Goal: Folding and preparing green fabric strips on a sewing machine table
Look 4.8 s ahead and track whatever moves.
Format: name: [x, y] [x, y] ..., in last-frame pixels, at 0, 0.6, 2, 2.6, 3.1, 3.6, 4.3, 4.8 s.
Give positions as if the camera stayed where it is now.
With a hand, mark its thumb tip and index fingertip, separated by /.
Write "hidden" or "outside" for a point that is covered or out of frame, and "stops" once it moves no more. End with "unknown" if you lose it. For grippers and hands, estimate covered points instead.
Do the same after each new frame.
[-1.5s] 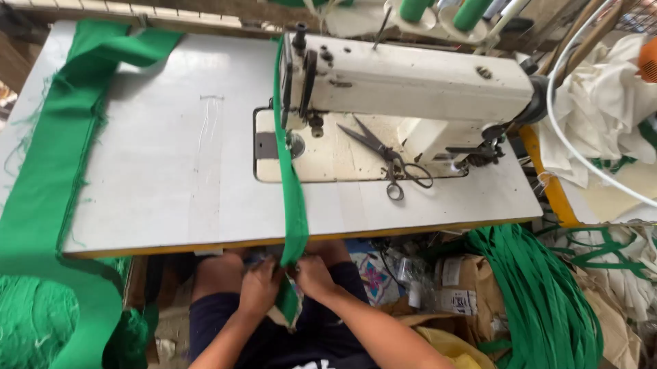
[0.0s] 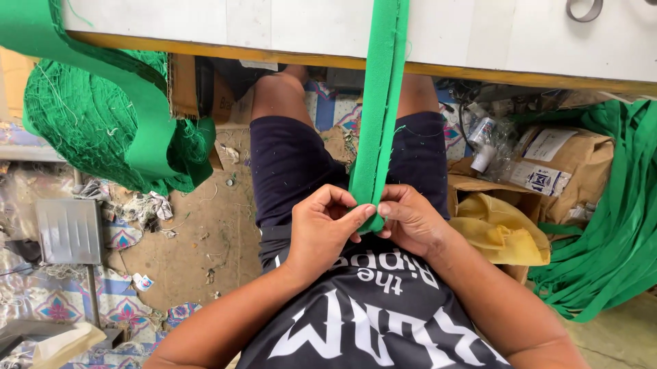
narrow folded green fabric strip: [381, 87] [382, 106] [387, 109] [385, 113] [384, 111] [377, 120] [392, 95] [390, 105]
left hand: [370, 207]/[353, 204] [359, 201]/[357, 202] [363, 216]/[364, 221] [377, 219]/[371, 216] [373, 219]/[374, 211] [366, 224]/[364, 223] [387, 90]/[372, 80] [417, 84]/[398, 84]
right hand: [375, 208]/[370, 203] [375, 204]/[378, 206] [382, 213]/[387, 217] [382, 217]/[385, 220] [382, 220]/[376, 216] [379, 217]/[373, 208] [383, 204]/[377, 202] [384, 204]/[380, 201]

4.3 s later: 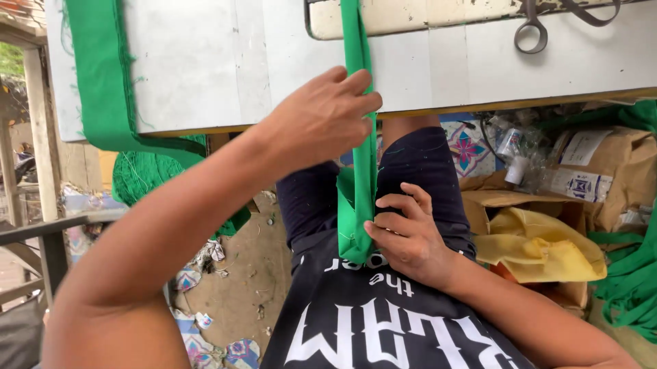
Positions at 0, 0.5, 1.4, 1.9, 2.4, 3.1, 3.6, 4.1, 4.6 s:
narrow folded green fabric strip: [364, 138] [366, 146] [371, 153] [377, 155] [383, 172] [379, 183] [357, 102] [356, 99] [355, 93]
left hand: [361, 135]/[346, 130] [386, 125]/[370, 128] [366, 127]/[350, 136] [376, 131]/[361, 139] [382, 142]/[364, 152] [378, 178]/[376, 176] [373, 169]/[369, 176] [345, 68]/[342, 69] [359, 73]/[348, 72]
right hand: [373, 228]/[367, 227] [375, 228]/[370, 226] [386, 226]/[391, 235] [388, 225]/[393, 236] [392, 222]/[392, 229] [387, 224]/[387, 226] [363, 225]/[364, 223] [368, 216]/[367, 213] [370, 212]/[375, 213]

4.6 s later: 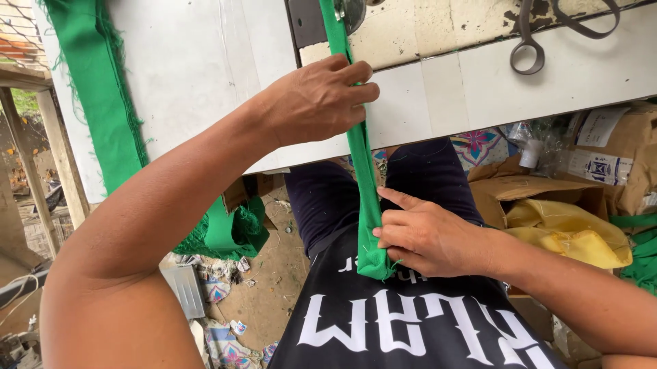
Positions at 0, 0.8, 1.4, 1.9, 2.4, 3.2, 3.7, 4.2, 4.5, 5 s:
narrow folded green fabric strip: [357, 135] [363, 138] [361, 138] [361, 140] [362, 144] [361, 148] [357, 156] [359, 169] [360, 154] [361, 147]
left hand: [359, 112]/[347, 113] [349, 103]/[360, 110] [348, 103]/[343, 117] [353, 112]/[345, 124] [351, 116]/[342, 125] [355, 140]/[340, 117] [356, 111]/[353, 127] [356, 123]/[358, 127] [360, 131]/[354, 100] [365, 129]/[353, 69]
right hand: [385, 249]/[389, 250] [390, 245]/[403, 250] [380, 252]/[394, 256] [381, 246]/[391, 258] [375, 252]/[389, 258] [379, 247]/[391, 256] [377, 248]/[388, 261] [368, 239]/[385, 257] [373, 250]/[389, 259] [369, 258]/[378, 258]

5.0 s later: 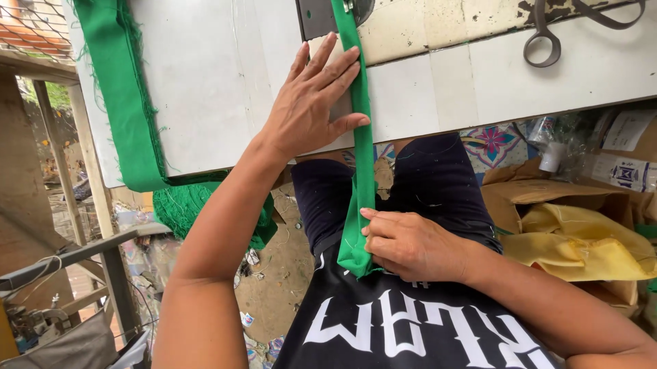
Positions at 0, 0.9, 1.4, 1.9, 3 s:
narrow folded green fabric strip: [363, 138] [360, 131] [361, 139] [359, 145] [358, 124]
left hand: [369, 121]/[359, 60] [344, 45]/[338, 55] [371, 104]/[362, 63] [368, 125]/[358, 93] [363, 104]/[350, 77]
right hand: [367, 250]/[377, 251] [370, 249]/[391, 261] [373, 258]/[381, 259] [366, 256]/[370, 252] [367, 189]/[371, 197]

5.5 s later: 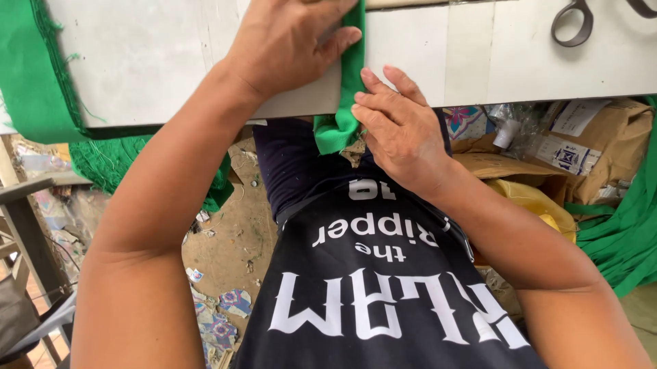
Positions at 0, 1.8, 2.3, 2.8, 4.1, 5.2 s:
narrow folded green fabric strip: [353, 62] [349, 47] [343, 32] [343, 24] [357, 116] [353, 142]
right hand: [366, 110]/[354, 108] [362, 7]/[356, 23] outside [375, 105]/[380, 82] [380, 196]/[376, 202] [365, 224]/[372, 234]

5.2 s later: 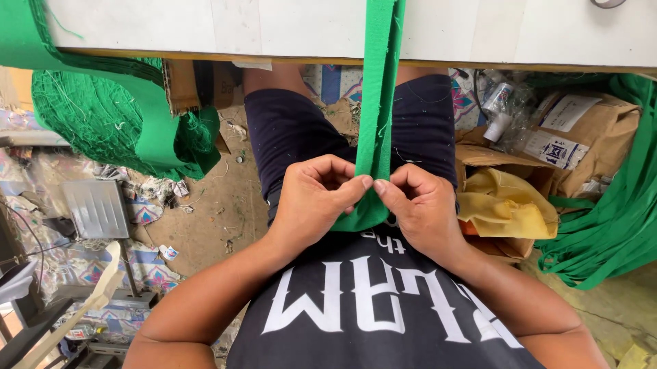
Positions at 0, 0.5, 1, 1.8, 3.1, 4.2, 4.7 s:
narrow folded green fabric strip: [378, 87] [383, 88] [383, 89] [364, 79] [386, 88] [386, 87] [385, 96]
left hand: [368, 180]/[362, 177] [369, 188]/[366, 197] [371, 200]/[362, 200] [342, 190]/[335, 212] [383, 61]/[385, 57] [380, 74]/[383, 61] [383, 51]/[387, 62]
right hand: [380, 181]/[386, 193] [376, 187]/[387, 199] [376, 194]/[381, 196] [364, 182]/[372, 175] [386, 172]/[375, 170] [394, 170]/[389, 183] [395, 163]/[388, 165]

